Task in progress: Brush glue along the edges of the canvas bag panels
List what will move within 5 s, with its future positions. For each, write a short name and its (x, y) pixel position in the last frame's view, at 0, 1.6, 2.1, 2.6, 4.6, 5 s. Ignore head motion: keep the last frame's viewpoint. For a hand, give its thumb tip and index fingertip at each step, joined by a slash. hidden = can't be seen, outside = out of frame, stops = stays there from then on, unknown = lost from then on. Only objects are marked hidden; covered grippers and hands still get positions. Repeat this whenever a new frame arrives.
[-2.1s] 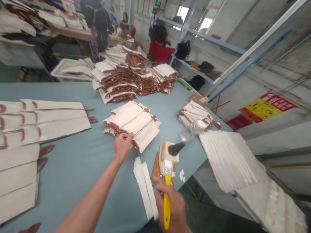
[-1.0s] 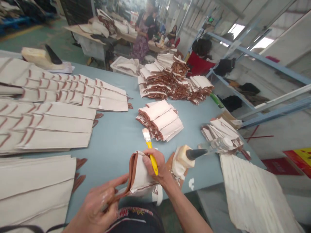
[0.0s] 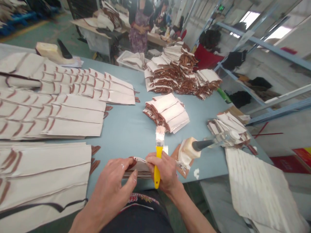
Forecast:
yellow-handled glue brush: (158, 158) (171, 196) (181, 173) (184, 173) (181, 155) (170, 155)
cream canvas bag panel with brown lining: (138, 168) (135, 158) (136, 161) (140, 156) (148, 165) (146, 166)
left hand: (133, 168)/(136, 166) (127, 172)/(127, 187) (129, 173)/(131, 186) (132, 169)/(131, 185) (145, 162)/(142, 163) (144, 161)/(142, 164)
right hand: (149, 161)/(145, 163) (171, 198)/(155, 204) (184, 161)/(173, 176) (179, 168)/(165, 176) (169, 148)/(162, 158) (163, 147)/(156, 157)

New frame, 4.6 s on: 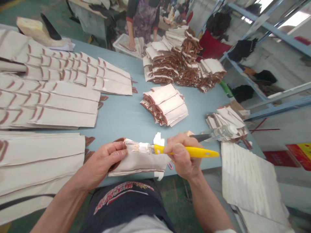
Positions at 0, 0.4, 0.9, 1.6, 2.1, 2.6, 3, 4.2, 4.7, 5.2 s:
yellow-handled glue brush: (173, 150) (161, 150) (154, 142) (159, 121) (170, 164) (162, 175) (161, 166) hidden (157, 150) (174, 149)
cream canvas bag panel with brown lining: (138, 159) (136, 159) (135, 159) (138, 146) (119, 160) (124, 155) (128, 161) (129, 160) (135, 160) (139, 164)
left hand: (135, 156)/(133, 157) (134, 155)/(132, 157) (133, 157)/(132, 157) (126, 161)/(125, 166) (119, 165)/(123, 173) (121, 166)/(127, 171) (122, 165)/(128, 170) (126, 165)/(127, 173) (132, 160)/(129, 160) (133, 160)/(126, 161)
right hand: (160, 142)/(153, 153) (153, 141)/(147, 151) (155, 136)/(146, 143) (157, 116)/(152, 121) (164, 154)/(154, 161) (154, 173)/(143, 181) (159, 158)/(145, 168) unknown

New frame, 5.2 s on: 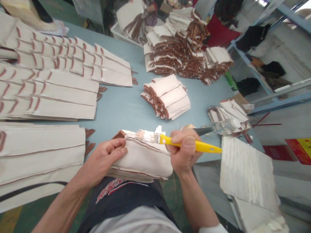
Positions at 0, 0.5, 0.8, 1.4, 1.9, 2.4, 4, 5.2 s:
yellow-handled glue brush: (177, 142) (158, 142) (159, 131) (165, 122) (176, 124) (166, 134) hidden (174, 176)
cream canvas bag panel with brown lining: (140, 157) (137, 156) (137, 154) (137, 144) (138, 152) (134, 157) (141, 161) (145, 177)
left hand: (133, 152)/(126, 153) (132, 157)/(129, 154) (132, 152)/(127, 150) (122, 150)/(125, 143) (129, 154)/(134, 159) (129, 156)/(135, 161) (131, 151)/(135, 144) (140, 177)/(141, 156)
right hand: (179, 137)/(165, 143) (159, 137)/(148, 143) (154, 132)/(148, 130) (163, 116)/(156, 119) (179, 119)/(171, 122) (170, 120)/(158, 135) unknown

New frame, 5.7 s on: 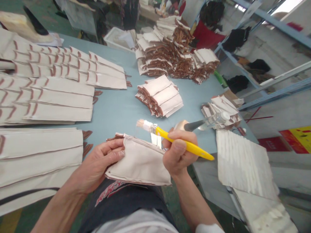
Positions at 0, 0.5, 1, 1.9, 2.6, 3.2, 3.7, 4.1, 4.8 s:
yellow-handled glue brush: (174, 140) (156, 121) (166, 122) (154, 146) (146, 123) (156, 119) (146, 128) (146, 125) (145, 120)
cream canvas bag panel with brown lining: (139, 161) (138, 143) (131, 146) (128, 136) (125, 135) (130, 139) (128, 140) (128, 142) (129, 138)
left hand: (131, 164)/(130, 146) (125, 148)/(129, 148) (127, 150)/(131, 156) (123, 141)/(127, 150) (120, 139)/(124, 147) (120, 141)/(126, 144) (123, 144)/(120, 148) (125, 145)/(119, 145) (123, 142)/(118, 143)
right hand: (172, 140)/(162, 138) (156, 119)/(151, 119) (166, 121)/(158, 119) (143, 145)/(137, 151) (156, 107)/(149, 123) (158, 108)/(152, 123) (146, 124)/(139, 129) unknown

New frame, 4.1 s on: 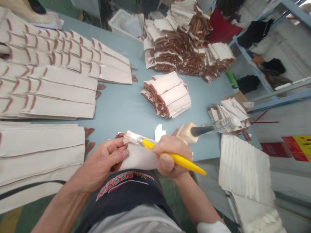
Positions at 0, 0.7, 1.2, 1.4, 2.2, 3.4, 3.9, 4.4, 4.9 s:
yellow-handled glue brush: (161, 138) (160, 132) (158, 132) (168, 137) (174, 145) (175, 135) (148, 144) (170, 128) (166, 131)
cream canvas bag panel with brown lining: (138, 154) (138, 148) (135, 141) (136, 141) (132, 135) (120, 133) (132, 133) (122, 137) (118, 141)
left hand: (135, 159)/(127, 156) (132, 153)/(125, 153) (128, 146)/(126, 140) (128, 144)/(127, 139) (121, 144)/(126, 153) (119, 144)/(124, 149) (123, 136)/(126, 134) (122, 145)/(129, 149) (127, 149)/(136, 151)

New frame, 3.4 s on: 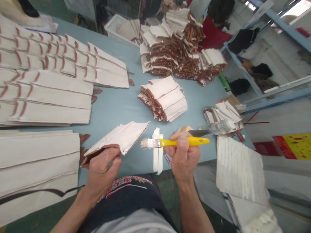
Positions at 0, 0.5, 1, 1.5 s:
yellow-handled glue brush: (174, 142) (148, 154) (169, 136) (165, 140)
cream canvas bag panel with brown lining: (118, 140) (130, 140) (120, 146) (115, 149)
left hand: (117, 152)/(122, 157) (121, 144)/(124, 141) (120, 154)/(128, 158) (125, 158)/(134, 160)
right hand: (181, 134)/(166, 142) (146, 152)/(135, 153) (167, 129)/(156, 134) (159, 136)/(150, 146)

